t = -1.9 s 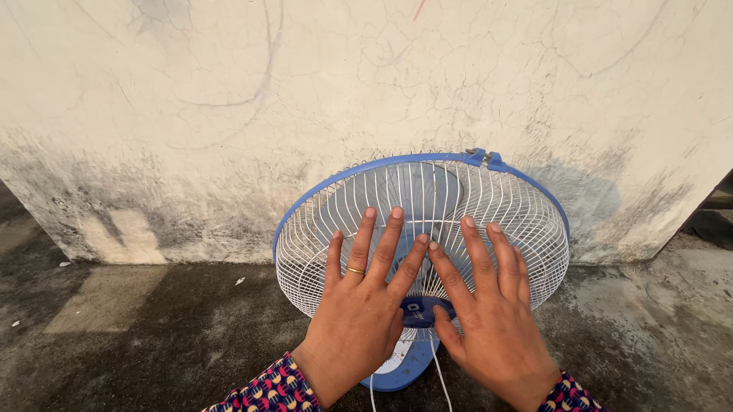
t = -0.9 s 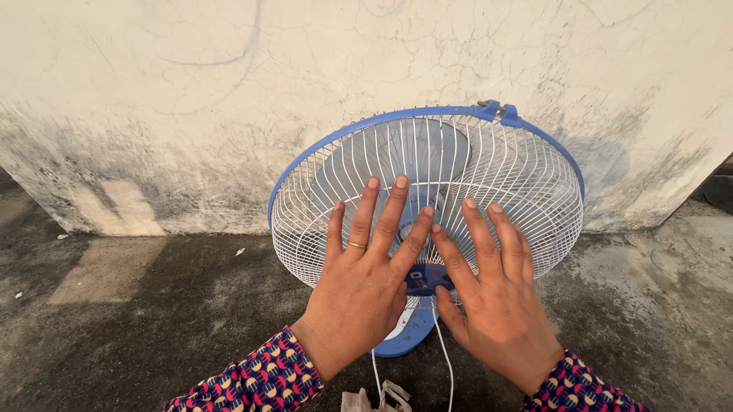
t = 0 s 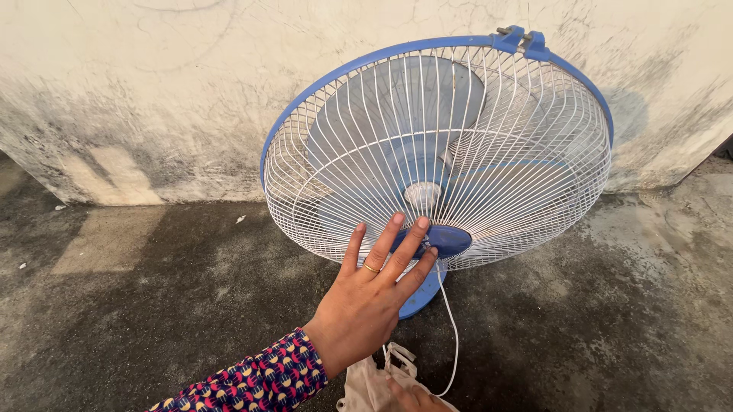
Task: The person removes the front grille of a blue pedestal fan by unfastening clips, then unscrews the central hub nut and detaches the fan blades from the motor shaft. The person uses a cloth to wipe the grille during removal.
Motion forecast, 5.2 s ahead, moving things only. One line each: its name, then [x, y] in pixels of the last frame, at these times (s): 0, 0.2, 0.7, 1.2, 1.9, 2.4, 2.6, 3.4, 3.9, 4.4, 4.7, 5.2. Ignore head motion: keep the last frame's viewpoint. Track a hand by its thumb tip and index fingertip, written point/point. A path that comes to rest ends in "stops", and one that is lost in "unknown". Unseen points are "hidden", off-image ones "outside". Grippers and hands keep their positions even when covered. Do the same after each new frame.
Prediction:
white wire front grille with blue rim: [435, 174] [435, 174] [435, 174] [435, 174] [435, 183] [436, 181] [443, 185] [444, 184] [454, 186] [442, 195] [449, 193] [431, 189]
blue and white fan: [423, 196] [423, 196] [423, 196] [423, 196] [422, 197] [424, 197] [432, 197] [431, 197] [439, 196] [427, 207] [431, 202] [422, 201]
beige cloth: [380, 387] [387, 384] [443, 338] [549, 234] [467, 266] [462, 215] [590, 100] [534, 200] [573, 86] [563, 110] [572, 133] [524, 145]
left hand: [393, 296]/[434, 248] [393, 301]/[433, 252] [432, 339]/[421, 278] [433, 254]/[430, 213] [399, 150]/[362, 65] [405, 157]/[373, 70] [409, 168]/[388, 81] [408, 186]/[377, 90] [417, 199]/[359, 92] [417, 215]/[363, 103] [424, 227]/[390, 123] [373, 213]/[312, 120]
right hand: [395, 404]/[380, 375] [397, 398]/[383, 375] [471, 313]/[456, 294] [631, 157]/[654, 146] [427, 305]/[405, 283] [468, 231]/[445, 212] [619, 56]/[619, 4] [511, 225]/[496, 208] [537, 113]/[545, 68] [427, 184]/[404, 150] [519, 113]/[548, 49] [490, 194]/[482, 153]

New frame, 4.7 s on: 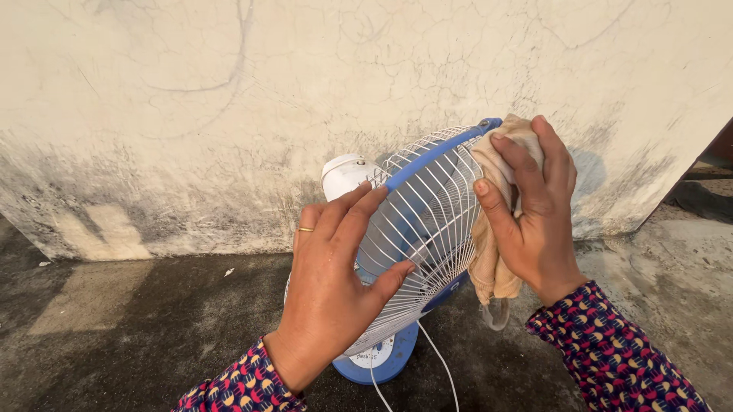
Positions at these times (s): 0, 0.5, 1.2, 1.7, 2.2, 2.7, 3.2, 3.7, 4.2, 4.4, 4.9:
white wire front grille with blue rim: [421, 247] [410, 243] [421, 257] [391, 251] [391, 249] [391, 253] [368, 286] [378, 280] [388, 269] [389, 266] [391, 259]
blue and white fan: [412, 254] [405, 253] [411, 257] [394, 258] [393, 260] [389, 260] [379, 286] [387, 282] [391, 270] [392, 268] [394, 265]
beige cloth: [499, 206] [476, 211] [515, 273] [535, 237] [539, 264] [514, 289] [470, 305] [494, 320] [512, 310] [507, 310] [503, 306]
left hand: [406, 275]/[376, 190] [363, 264]/[311, 185] [387, 305]/[336, 206] [290, 283]/[292, 193] [281, 260]/[296, 177] [425, 171]/[426, 151] [372, 220]/[373, 209] [422, 225]/[420, 194] [441, 255]/[423, 174] [444, 252]/[424, 171] [441, 243]/[422, 160]
right hand: [478, 182]/[494, 137] [463, 247]/[452, 213] [529, 219]/[543, 227] [522, 180]/[504, 132] [482, 185]/[498, 172] [479, 209]/[494, 182] [428, 282]/[460, 244] [444, 279]/[476, 219] [446, 273]/[494, 200] [449, 268]/[496, 198] [448, 263]/[494, 193]

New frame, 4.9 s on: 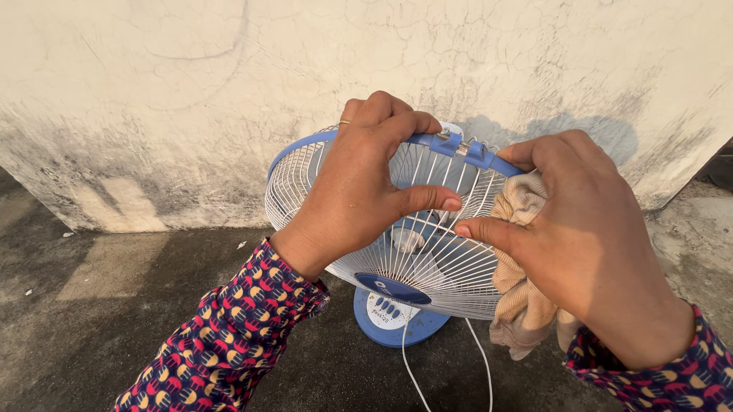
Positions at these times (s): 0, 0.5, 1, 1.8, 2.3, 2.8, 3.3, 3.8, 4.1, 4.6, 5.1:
white wire front grille with blue rim: [403, 233] [406, 232] [414, 227] [411, 213] [421, 209] [414, 210] [430, 222] [426, 223] [451, 195] [435, 213] [432, 220]
blue and white fan: [407, 239] [408, 240] [409, 243] [413, 235] [424, 229] [416, 234] [423, 240] [418, 239] [435, 221] [424, 233] [425, 236]
beige cloth: [522, 275] [522, 273] [566, 288] [565, 356] [576, 345] [556, 401] stops
left hand: [456, 216]/[436, 130] [457, 211]/[440, 130] [461, 238]/[443, 115] [533, 261]/[584, 198] [521, 252]/[578, 200] [529, 244]/[614, 203] [359, 221]/[314, 117] [363, 221]/[313, 126] [399, 193]/[332, 116] [371, 212]/[328, 118] [366, 216]/[332, 124]
right hand: [463, 237]/[512, 165] [463, 235]/[514, 165] [538, 256]/[587, 188] [532, 292]/[580, 248] [523, 295]/[584, 262] [515, 307]/[587, 258] [538, 283]/[592, 230] [541, 285]/[602, 247] [494, 277]/[527, 262] [546, 257]/[590, 203] [533, 269]/[595, 223]

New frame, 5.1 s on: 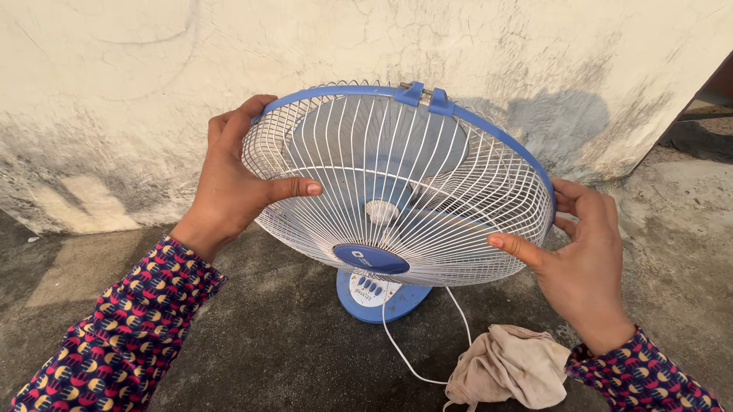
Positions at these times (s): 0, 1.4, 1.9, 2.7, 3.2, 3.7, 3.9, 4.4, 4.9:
white wire front grille with blue rim: [387, 195] [374, 192] [380, 186] [368, 186] [369, 186] [373, 187] [374, 189] [368, 195] [364, 198]
left hand: [319, 196]/[274, 98] [500, 231]/[532, 186] [512, 229]/[546, 187] [505, 232]/[528, 214] [495, 239]/[527, 221] [500, 242]/[528, 225] [514, 242]/[531, 221] [502, 254]/[539, 223] [518, 248]/[538, 220]
right hand: [493, 237]/[553, 186] [502, 250]/[540, 205] [500, 251]/[543, 190] [493, 266]/[528, 225] [479, 269]/[524, 235] [486, 271]/[528, 238] [490, 279]/[538, 230] [492, 286]/[541, 234] [494, 284]/[525, 241]

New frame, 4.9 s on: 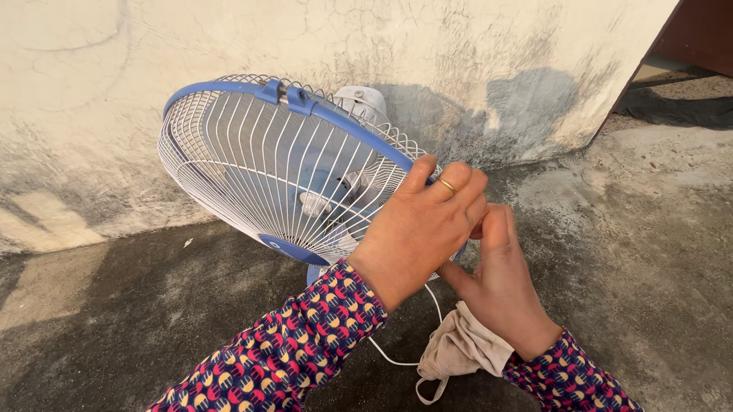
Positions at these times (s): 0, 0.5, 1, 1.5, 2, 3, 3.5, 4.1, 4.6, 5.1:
white wire front grille with blue rim: [305, 190] [301, 182] [289, 182] [286, 185] [304, 208] [287, 213] [286, 215] [286, 217] [284, 217] [283, 227]
blue and white fan: [316, 204] [313, 202] [307, 200] [307, 198] [334, 207] [303, 217] [303, 218] [303, 219] [301, 218] [302, 225]
left hand: [456, 227]/[472, 198] [424, 225]/[464, 182] [405, 200]/[431, 163] [407, 214]/[434, 173] [333, 248]/[359, 128] [279, 102]/[289, 90] [290, 102]/[288, 96] [311, 128]/[311, 101] [306, 129]/[313, 108] [312, 150]/[306, 116]
right hand: [441, 264]/[466, 220] [426, 257]/[460, 214] [385, 264]/[444, 207] [397, 260]/[445, 216] [411, 274]/[463, 229] [321, 126]/[333, 103] [326, 130]/[331, 111] [309, 126]/[321, 106] [315, 127]/[321, 118] [318, 149]/[321, 133]

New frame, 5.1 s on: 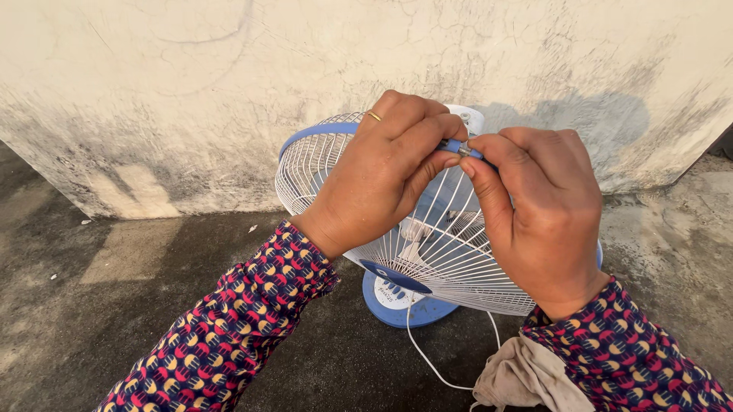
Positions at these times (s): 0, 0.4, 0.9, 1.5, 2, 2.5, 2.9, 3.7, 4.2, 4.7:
white wire front grille with blue rim: [419, 229] [420, 230] [393, 264] [381, 282] [372, 283] [382, 278] [386, 278] [362, 312] [308, 334] [245, 331]
blue and white fan: [415, 229] [416, 229] [430, 207] stops
left hand: [457, 160]/[461, 127] [455, 177]/[452, 136] [445, 189]/[435, 151] [433, 231]/[422, 201] [399, 243]/[390, 194] [296, 232]/[286, 205] [259, 227]/[265, 225] [227, 270]/[245, 276] [155, 305]/[151, 312] [103, 363]/[105, 313]
right hand: [469, 160]/[479, 145] [444, 219]/[482, 150] [443, 225]/[492, 161] [407, 300]/[444, 222] [422, 310]/[464, 231] [443, 308]/[481, 240] [453, 304]/[492, 249] [505, 280]/[487, 283] [460, 290]/[449, 306] [374, 320]/[388, 295]

